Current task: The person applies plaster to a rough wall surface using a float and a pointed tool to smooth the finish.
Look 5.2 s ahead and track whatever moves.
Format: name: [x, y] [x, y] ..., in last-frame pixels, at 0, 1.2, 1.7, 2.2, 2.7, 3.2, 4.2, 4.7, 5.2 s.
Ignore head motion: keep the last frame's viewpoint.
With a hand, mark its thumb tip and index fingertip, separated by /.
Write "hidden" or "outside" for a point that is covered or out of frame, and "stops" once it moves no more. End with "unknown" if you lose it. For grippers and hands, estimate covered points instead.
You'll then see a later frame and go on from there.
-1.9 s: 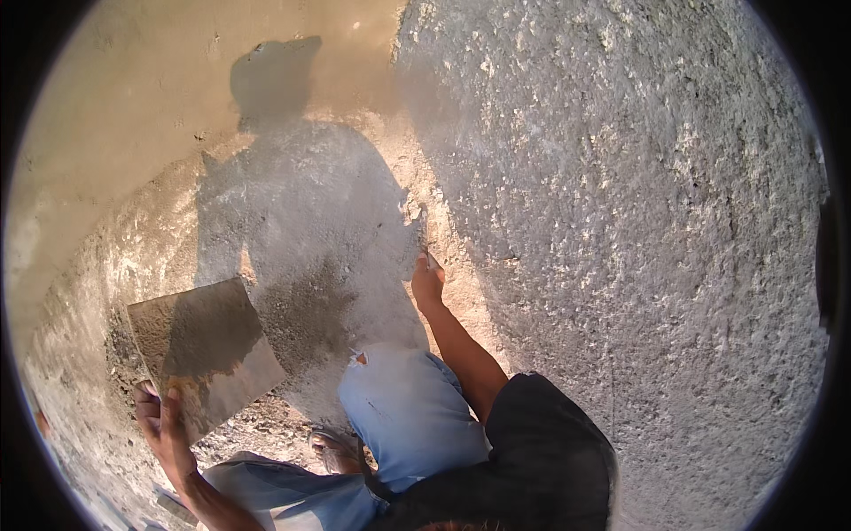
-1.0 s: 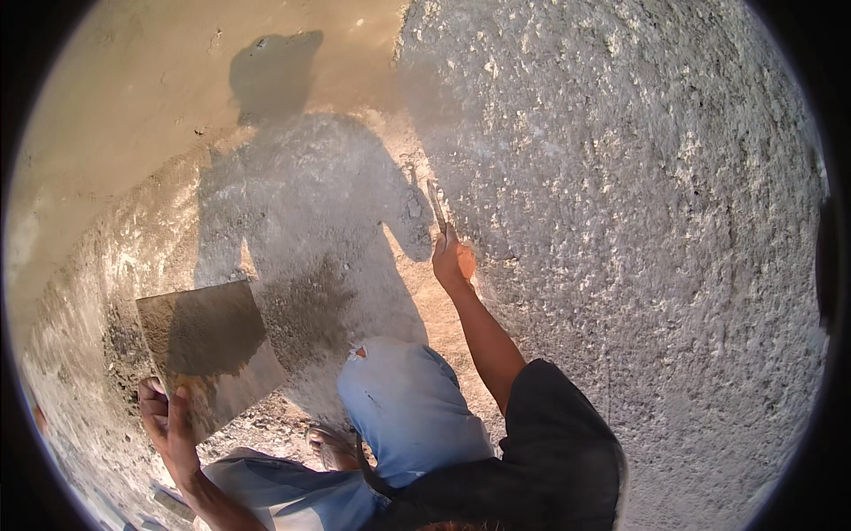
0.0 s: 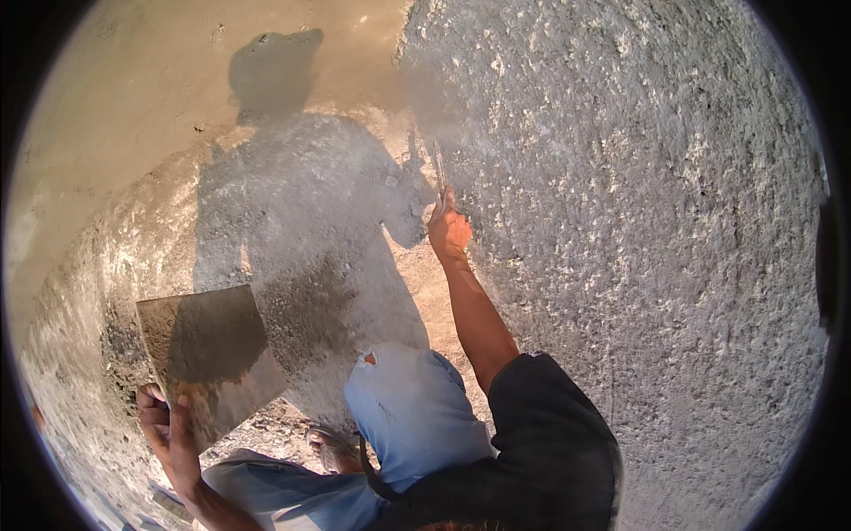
flat rectangular board smeared with mortar: [211, 360] [211, 357] [209, 358] [208, 349] [217, 355] [234, 354] [224, 353] [227, 354] [244, 332]
metal chisel: [441, 183] [457, 251] [452, 254] [453, 270] [452, 252] [450, 249] [450, 231] [451, 225] [365, 258]
left hand: [179, 398]/[171, 401] [184, 397]/[176, 404] [182, 385]/[175, 390] [179, 381]/[173, 385] [187, 381]/[180, 387] [198, 381]/[190, 383] [192, 385]/[182, 391] [197, 390]/[184, 389] [211, 360]/[206, 361]
right hand: [434, 212]/[444, 203] [453, 272]/[463, 254] [443, 264]/[441, 258] [446, 271]/[448, 262] [448, 261]/[446, 256] [445, 252]/[440, 249] [446, 245]/[453, 250] [443, 235]/[448, 241] [373, 275]/[383, 266]

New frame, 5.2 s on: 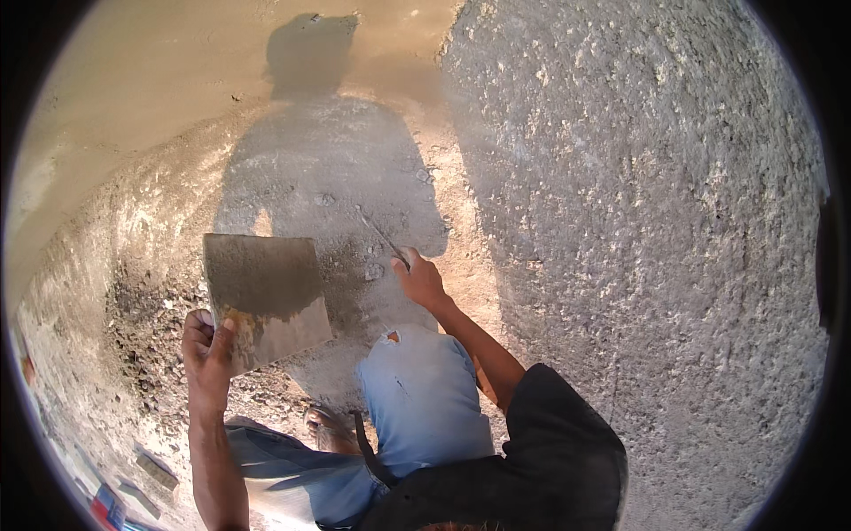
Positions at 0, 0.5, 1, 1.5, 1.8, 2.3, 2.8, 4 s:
flat rectangular board smeared with mortar: [266, 299] [337, 264] [389, 241] [398, 244] [457, 158] [388, 179] [328, 217] [436, 201]
metal chisel: [390, 243] [370, 271] [349, 302] [314, 282] [246, 279] [140, 341] [118, 372] [134, 345]
left hand: [228, 322]/[222, 323] [288, 286]/[285, 287] [334, 292]/[353, 289] [313, 281]/[325, 271] [246, 281]/[255, 276] [134, 347]/[143, 328] [112, 379]/[119, 355] [127, 351]/[136, 330]
right hand: [395, 261]/[405, 253] [428, 248]/[372, 268] [395, 270]/[381, 269] [408, 271]/[394, 268] [465, 194]/[473, 187] [403, 211]/[409, 204] [344, 246]/[349, 235] [444, 229]/[446, 217]

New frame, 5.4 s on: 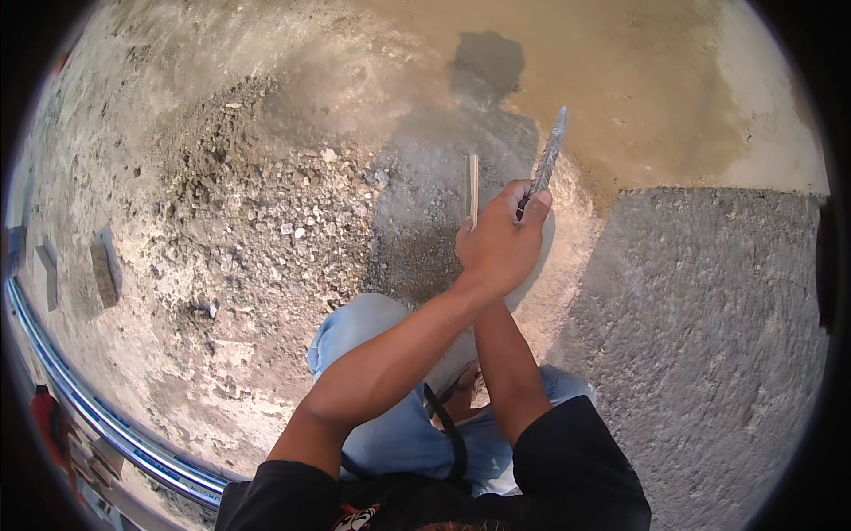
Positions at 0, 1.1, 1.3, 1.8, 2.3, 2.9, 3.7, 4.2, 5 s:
flat rectangular board smeared with mortar: [472, 192] [543, 193] [526, 197] [509, 170] [456, 167] [383, 99] [514, 54] [487, 55] [475, 63]
metal chisel: [543, 173] [517, 190] [512, 186] [533, 188] [580, 208] [581, 233] [581, 230] [586, 235] [573, 240]
left hand: [541, 194]/[533, 203] [524, 183]/[523, 186] [517, 178]/[515, 183] [450, 173]/[412, 152] [442, 182]/[426, 180] [376, 139]/[337, 141] [543, 57]/[481, 51] [516, 61]/[451, 57] [496, 66]/[431, 62]
right hand: [455, 218]/[464, 219] [552, 199]/[550, 186] [529, 198]/[526, 196] [524, 196]/[515, 195] [576, 207]/[563, 208] [578, 232]/[568, 236] [582, 233]/[566, 242] [587, 238]/[568, 245] [570, 243]/[556, 254]

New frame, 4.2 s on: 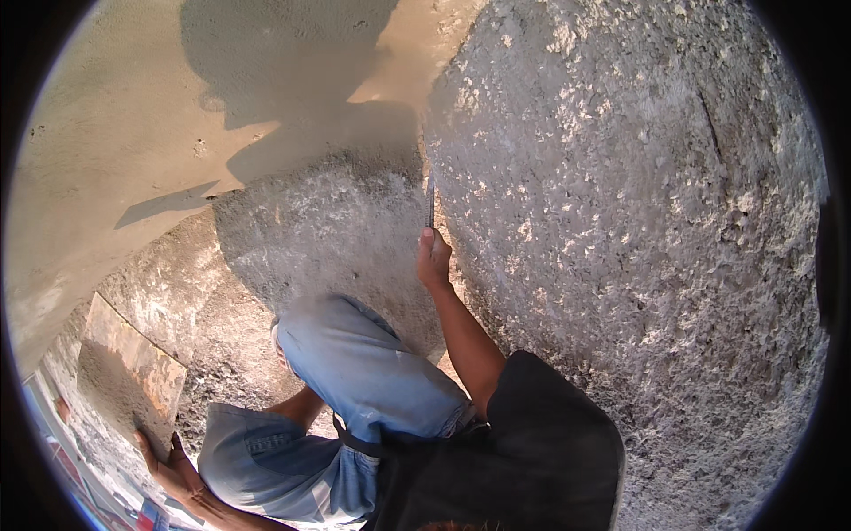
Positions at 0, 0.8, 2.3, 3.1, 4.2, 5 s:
flat rectangular board smeared with mortar: [132, 374] [139, 367] [140, 360] [149, 362] [157, 359] [153, 371]
metal chisel: [431, 218] [434, 220] [410, 208] [422, 182] [438, 166] [403, 174]
left hand: [133, 436]/[135, 421] [137, 429]/[139, 415] [137, 432]/[140, 410] [143, 436]/[148, 415] [148, 427]/[154, 406] [149, 441]/[152, 422]
right hand: [428, 229]/[421, 247] [431, 229]/[426, 253] [408, 219]/[415, 236] [424, 190]/[424, 216] [438, 171]/[436, 196] [404, 175]/[397, 200]

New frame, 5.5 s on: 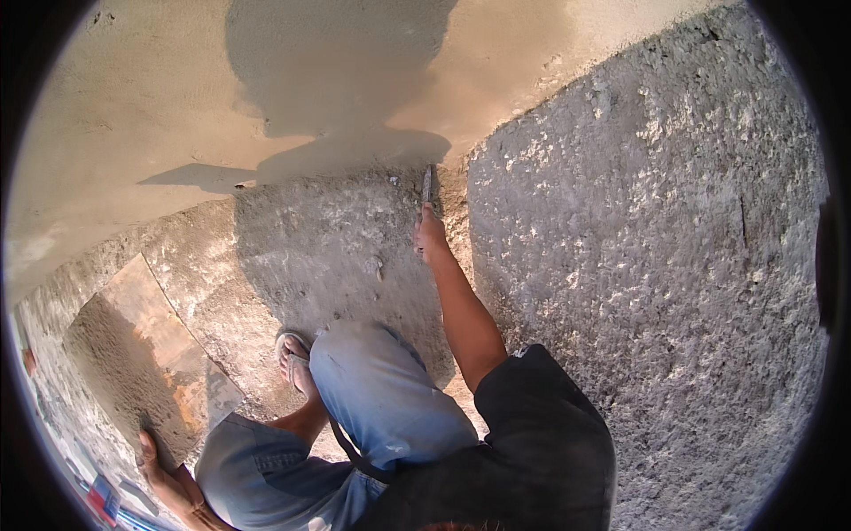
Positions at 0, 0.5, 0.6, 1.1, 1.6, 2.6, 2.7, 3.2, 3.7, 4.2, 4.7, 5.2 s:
metal chisel: [425, 204] [412, 208] [427, 200] [452, 199] [446, 201] [444, 201] [456, 194] [441, 201] [440, 199] [432, 200] [423, 196] [413, 200]
right hand: [430, 198]/[419, 222] [414, 203]/[412, 226] [421, 198]/[410, 221] [459, 201]/[450, 227] [445, 201]/[439, 222] [444, 202]/[435, 225] [452, 199]/[442, 225] [442, 197]/[430, 222] [441, 196]/[429, 217] [439, 196]/[428, 220] [425, 189]/[412, 216] [409, 201]/[402, 228]

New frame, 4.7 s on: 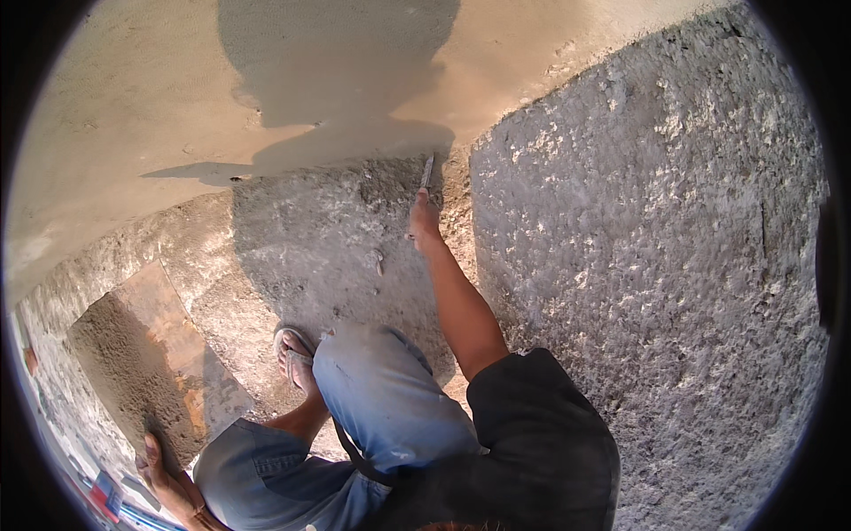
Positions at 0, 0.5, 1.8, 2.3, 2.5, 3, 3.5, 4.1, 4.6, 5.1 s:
flat rectangular board smeared with mortar: [157, 365] [157, 364] [164, 349] [157, 348] [161, 346] [167, 346] [248, 271] [232, 295] [259, 320] [330, 273]
metal chisel: [422, 192] [411, 197] [446, 197] [449, 214] [436, 224] [451, 248] [359, 279] hidden hidden [167, 360]
left hand: [143, 439]/[140, 420] [145, 441]/[140, 424] [141, 431]/[145, 408] [142, 435]/[139, 418] [138, 432]/[141, 410] [146, 422]/[144, 409] [218, 306]/[237, 301] [221, 343]/[243, 327] [224, 369]/[255, 345] [152, 347]/[168, 352]
right hand: [424, 185]/[410, 213] [408, 198]/[401, 226] [447, 195]/[440, 218] [440, 214]/[446, 226] [435, 226]/[439, 246] [449, 250]/[445, 275] [362, 291]/[364, 286] [346, 269]/[300, 296] [300, 320]/[277, 303] [363, 310]/[352, 283]

